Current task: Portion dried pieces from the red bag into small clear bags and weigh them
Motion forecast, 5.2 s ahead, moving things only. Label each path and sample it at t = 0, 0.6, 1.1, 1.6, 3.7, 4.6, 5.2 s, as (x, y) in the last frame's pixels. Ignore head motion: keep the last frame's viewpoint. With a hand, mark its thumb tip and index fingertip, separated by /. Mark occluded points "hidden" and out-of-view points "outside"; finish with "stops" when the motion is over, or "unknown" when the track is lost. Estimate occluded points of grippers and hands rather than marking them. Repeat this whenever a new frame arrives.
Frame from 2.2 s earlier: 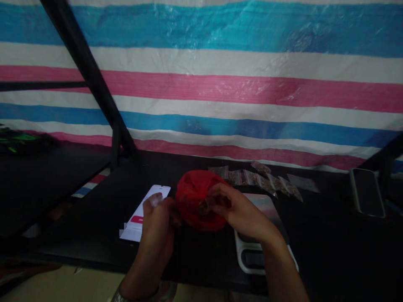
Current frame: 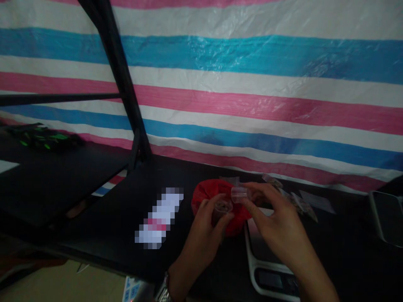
small clear plastic cup: (239, 195) (230, 216) (225, 213) (222, 210) (226, 216) (219, 199) (221, 205)
small clear zip bag: (221, 211) (212, 216) (211, 221) (208, 217) (188, 213) (203, 218) (208, 216)
left hand: (228, 212)/(225, 196) (216, 209)/(213, 199) (217, 207)/(218, 212) (212, 203)/(213, 210) (198, 195)/(195, 197) (209, 206)/(209, 205) (206, 216)/(213, 215)
right hand: (242, 199)/(239, 188) (242, 223)/(227, 214) (234, 219)/(223, 208) (229, 214)/(221, 204) (236, 226)/(221, 212) (224, 207)/(216, 192) (228, 210)/(213, 195)

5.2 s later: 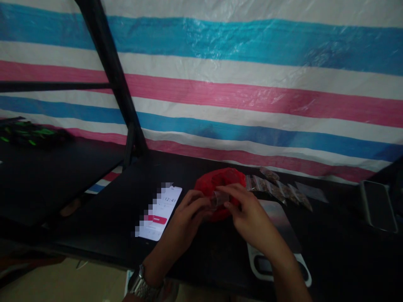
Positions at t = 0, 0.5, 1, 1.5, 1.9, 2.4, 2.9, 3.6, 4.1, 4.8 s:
small clear plastic cup: (220, 198) (209, 201) (218, 188) (222, 200) (199, 215) (185, 225) (175, 249) (168, 271) (171, 280) (188, 241)
small clear zip bag: (208, 209) (203, 205) (199, 202) (182, 198) (171, 241) outside outside outside outside outside
left hand: (206, 209)/(213, 208) (205, 208)/(201, 193) (200, 203)/(190, 189) (174, 185)/(166, 179) (172, 233)/(157, 217) (160, 301)/(152, 291) (160, 290)/(153, 286) (158, 289)/(152, 286) (159, 295)/(150, 290) (149, 301)/(140, 287)
right hand: (228, 203)/(213, 189) (225, 203)/(199, 194) (224, 194)/(217, 181) (230, 205)/(217, 195) (207, 216)/(194, 210) (195, 224)/(179, 223) (188, 243)/(168, 245) (183, 261)/(159, 271) (186, 272)/(161, 281) (202, 237)/(185, 228)

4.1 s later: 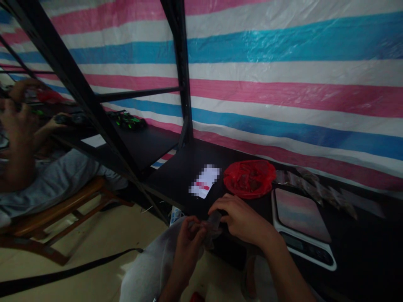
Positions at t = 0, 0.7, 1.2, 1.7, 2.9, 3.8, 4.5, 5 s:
small clear plastic cup: (215, 219) (231, 195) (336, 207) (341, 225) (347, 216) stops
small clear zip bag: (210, 235) (212, 228) (252, 212) (280, 198) (263, 174) (266, 187) (267, 186) (261, 178)
left hand: (207, 224)/(199, 223) (208, 216)/(198, 214) (253, 197)/(243, 192) (289, 183)/(276, 181) (251, 172)/(255, 171) (272, 176)/(271, 178) (273, 177)/(269, 180) (268, 168)/(262, 176)
right hand: (223, 219)/(208, 217) (239, 197)/(229, 188) (332, 206)/(330, 206) (349, 233)/(346, 224) (267, 175)/(265, 177) (279, 178)/(274, 181) (278, 174)/(272, 178) (269, 184)/(266, 186)

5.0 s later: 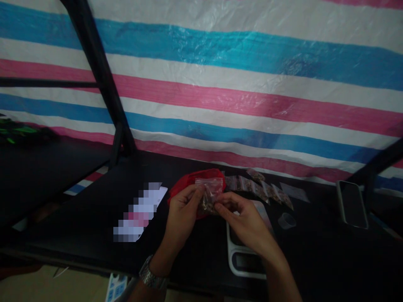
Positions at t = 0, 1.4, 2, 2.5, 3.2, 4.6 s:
small clear zip bag: (209, 195) (255, 219) (255, 219) (252, 218) (244, 216) (223, 211)
left hand: (210, 185)/(209, 193) (182, 180)/(188, 182) (180, 181)/(188, 182) (180, 180)/(187, 184) (240, 203)/(243, 210) (221, 200)/(222, 200)
right hand: (216, 203)/(214, 205) (274, 193)/(266, 191) (266, 194)/(259, 192) (253, 198)/(247, 193) (254, 199)/(251, 188) (226, 200)/(229, 187)

